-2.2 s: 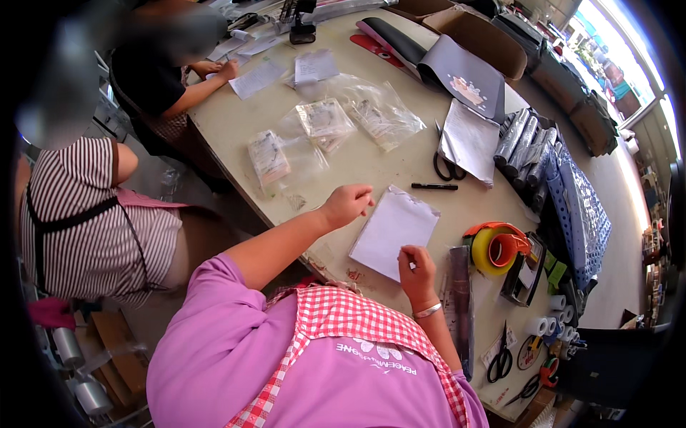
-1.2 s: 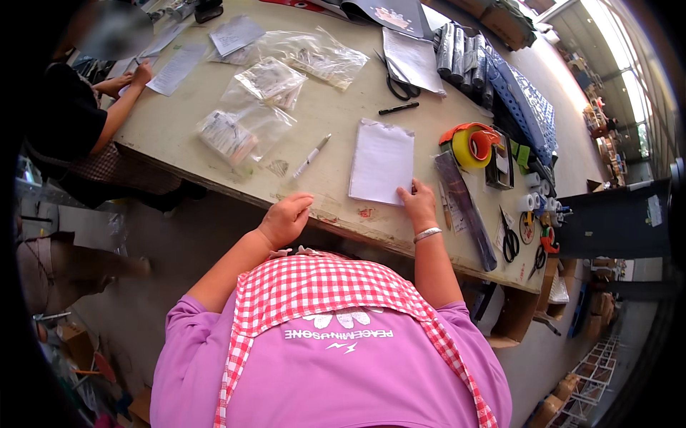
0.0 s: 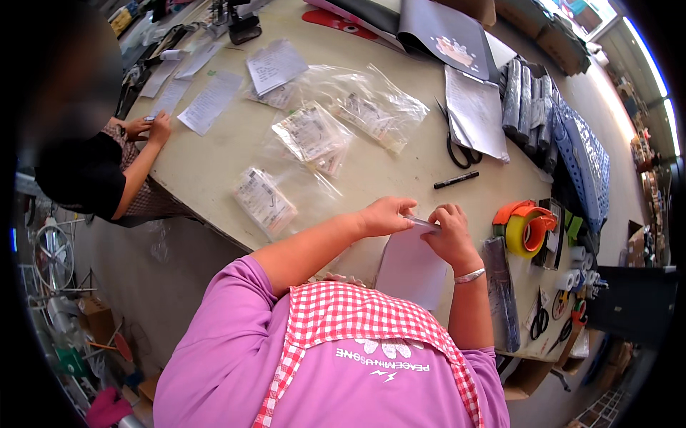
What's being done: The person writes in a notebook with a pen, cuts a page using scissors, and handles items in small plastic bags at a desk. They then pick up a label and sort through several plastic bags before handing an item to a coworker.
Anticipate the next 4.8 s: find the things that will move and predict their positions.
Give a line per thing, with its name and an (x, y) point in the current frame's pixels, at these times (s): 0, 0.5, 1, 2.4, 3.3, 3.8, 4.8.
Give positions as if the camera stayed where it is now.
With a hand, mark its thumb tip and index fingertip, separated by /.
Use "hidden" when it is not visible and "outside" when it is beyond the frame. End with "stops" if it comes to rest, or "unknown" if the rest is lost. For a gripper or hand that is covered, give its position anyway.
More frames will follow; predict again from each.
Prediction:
handwritten paper sheets: (277, 66) (277, 66) (285, 73) (310, 100) (327, 192) (280, 208) (298, 226)
large black scissors: (459, 143) (459, 143) (459, 143) (453, 144) (467, 185) (392, 245) (399, 249)
left hand: (412, 223)/(414, 206) (356, 122)/(350, 121) (261, 64)/(249, 66) (283, 73)/(291, 63) (279, 175)/(291, 167) (253, 165)/(266, 156) (278, 187)/(291, 181)
right hand: (427, 237)/(432, 221) (437, 239)/(452, 213) (433, 253)/(450, 229) (466, 160)/(473, 158) (438, 227)/(452, 190) (385, 289)/(412, 228) (405, 275)/(416, 234)

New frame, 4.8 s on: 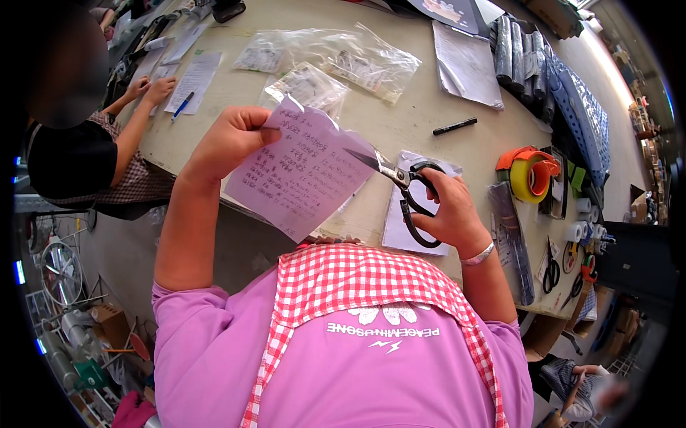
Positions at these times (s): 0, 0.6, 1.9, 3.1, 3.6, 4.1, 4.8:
handwritten paper sheets: (300, 169) (303, 170) (335, 177) (346, 180) (353, 185) (354, 182) (319, 108)
large black scissors: (405, 186) (404, 186) (409, 183) (423, 183) (420, 173) (428, 174) (428, 97)
left hand: (276, 136)/(289, 130) (276, 136)/(288, 130) (318, 146)/(333, 142) (339, 148)/(354, 146) (351, 152)/(365, 151) (352, 147)/(365, 147) (291, 101)/(296, 77)
right hand: (414, 219)/(421, 175) (412, 217)/(420, 184) (407, 215)/(426, 182) (411, 219)/(433, 183) (412, 212)/(439, 171) (419, 200)/(440, 177) (420, 107)/(428, 116)

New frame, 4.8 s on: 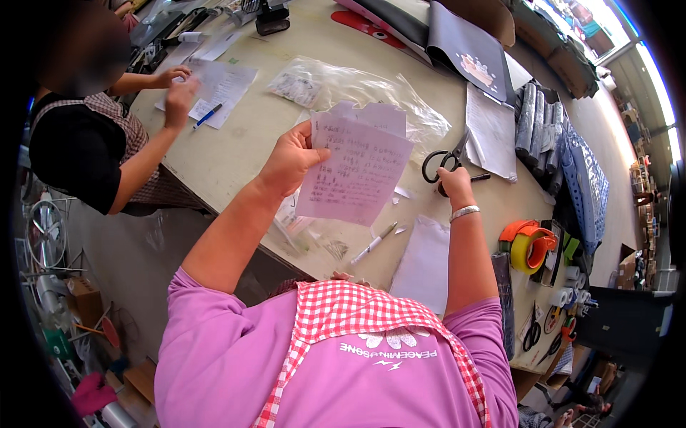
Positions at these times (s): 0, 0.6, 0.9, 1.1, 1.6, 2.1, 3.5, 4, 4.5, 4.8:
handwritten paper sheets: (356, 166) (350, 180) (343, 188) (339, 192) (341, 199) (346, 206) (374, 224) (379, 224) (382, 186) (379, 183)
large black scissors: (450, 160) (463, 191) (453, 219) (444, 226) (441, 233) (441, 237) (443, 245) (447, 242) (488, 206) (485, 208)
left hand: (330, 152)/(338, 128) (324, 159)/(342, 135) (322, 160)/(350, 141) (322, 165)/(352, 149) (321, 171)/(351, 159) (330, 176)/(358, 170) (367, 197)/(395, 199) (371, 194)/(397, 196) (358, 151)/(373, 136) (354, 152)/(367, 138)
right hand: (440, 168)/(446, 178) (444, 234)/(470, 189) (444, 270)/(464, 218) (438, 275)/(457, 221) (443, 266)/(453, 231) (433, 280)/(454, 235) (432, 278)/(453, 243) (440, 265)/(456, 245) (478, 218)/(493, 218) (436, 189)/(430, 184)

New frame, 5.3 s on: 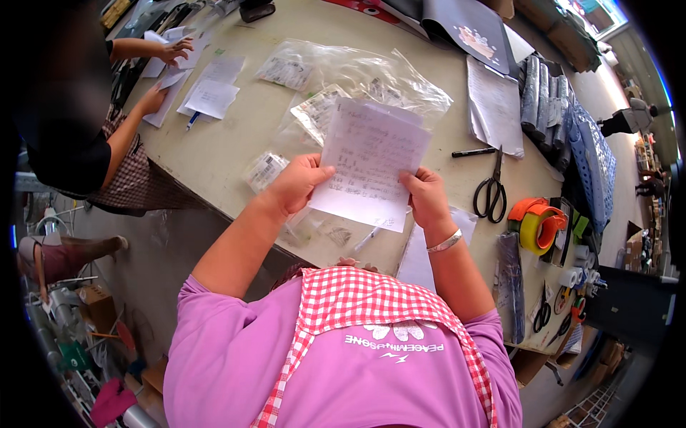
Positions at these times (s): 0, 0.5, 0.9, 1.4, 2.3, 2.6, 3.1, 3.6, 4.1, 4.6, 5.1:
handwritten paper sheets: (370, 164) (368, 169) (375, 167) (372, 165) (394, 152) (366, 118) (271, 75) (271, 81) stops
white and grey pen: (366, 240) (366, 240) (366, 240) (366, 240) (366, 240) (366, 240) (366, 240) (366, 240) (366, 240) (397, 227) (353, 221)
left hand: (334, 164)/(343, 160) (323, 160)/(337, 162) (319, 156)/(332, 158) (324, 158)/(335, 156) (338, 163)/(348, 158) (333, 135)/(336, 132) (253, 95)/(255, 93) (247, 92)/(252, 93) (240, 119)/(245, 114) (378, 238)/(384, 219) (344, 230)/(343, 211)
right hand: (403, 174)/(396, 172) (407, 175)/(397, 175) (416, 172)/(406, 170) (411, 171)/(401, 171) (425, 154)/(425, 145) (427, 142)/(423, 134) (466, 189)/(462, 184) (465, 201)/(461, 198) (491, 231)/(493, 226) (450, 250)/(463, 241) (403, 199)/(406, 165)

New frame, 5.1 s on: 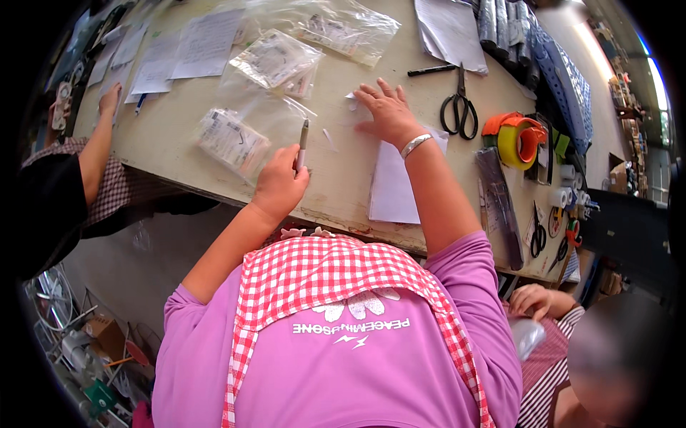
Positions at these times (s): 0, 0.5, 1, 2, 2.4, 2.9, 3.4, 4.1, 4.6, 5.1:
white and grey pen: (302, 147) (273, 149) (293, 159) (340, 193) (408, 210) (450, 199) (506, 233) (600, 232) (591, 212) (589, 209)
white pen: (482, 204) (482, 204) (482, 204) (480, 198) (476, 201) (471, 205) (518, 237) (601, 230) (592, 210) (589, 207)
small white paper scraps: (353, 104) (317, 143) hidden hidden hidden hidden hidden hidden hidden hidden
left hand: (303, 169)/(298, 149) (278, 172)/(272, 153) (295, 166)/(302, 149) (350, 201)/(341, 194) (407, 219)/(406, 202) (450, 211)/(451, 199) (487, 235)/(494, 229) (505, 228)/(502, 198) (477, 233)/(473, 213) (474, 229)/(471, 216)
right hand: (363, 127)/(359, 92) (321, 169)/(327, 140) (355, 261)/(345, 239) (479, 213)/(485, 211) (470, 217)/(477, 214) (467, 220)/(463, 224) (511, 236)/(505, 247) (606, 233)/(600, 231) (598, 208)/(594, 209) (596, 205)/(593, 208)

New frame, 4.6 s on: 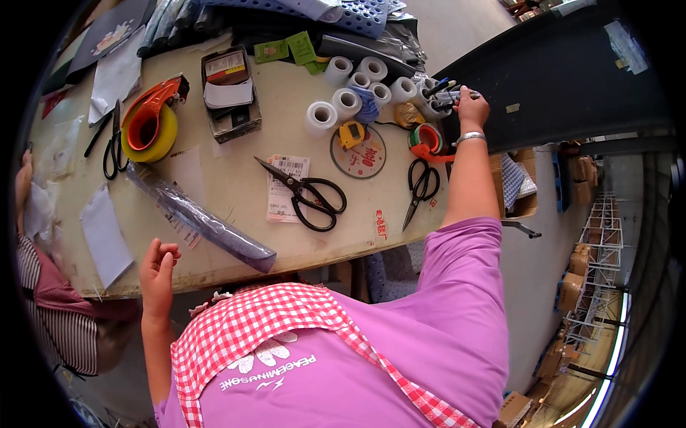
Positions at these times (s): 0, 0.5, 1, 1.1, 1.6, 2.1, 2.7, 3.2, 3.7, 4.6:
white and grey pen: (454, 98) (452, 98) (452, 95) (453, 95) (443, 95) (423, 98) hidden hidden hidden hidden
white pen: (454, 95) (452, 95) (452, 92) (453, 92) (444, 91) (423, 94) hidden hidden hidden hidden
right hand: (464, 85)/(460, 92) (460, 84)/(461, 91) (459, 86)/(461, 87) (462, 86)/(462, 86) (458, 87)/(459, 85) (414, 114)/(427, 105) (308, 214)/(316, 197) (216, 255)/(211, 235) (203, 258)/(195, 242) (288, 252)/(295, 228)

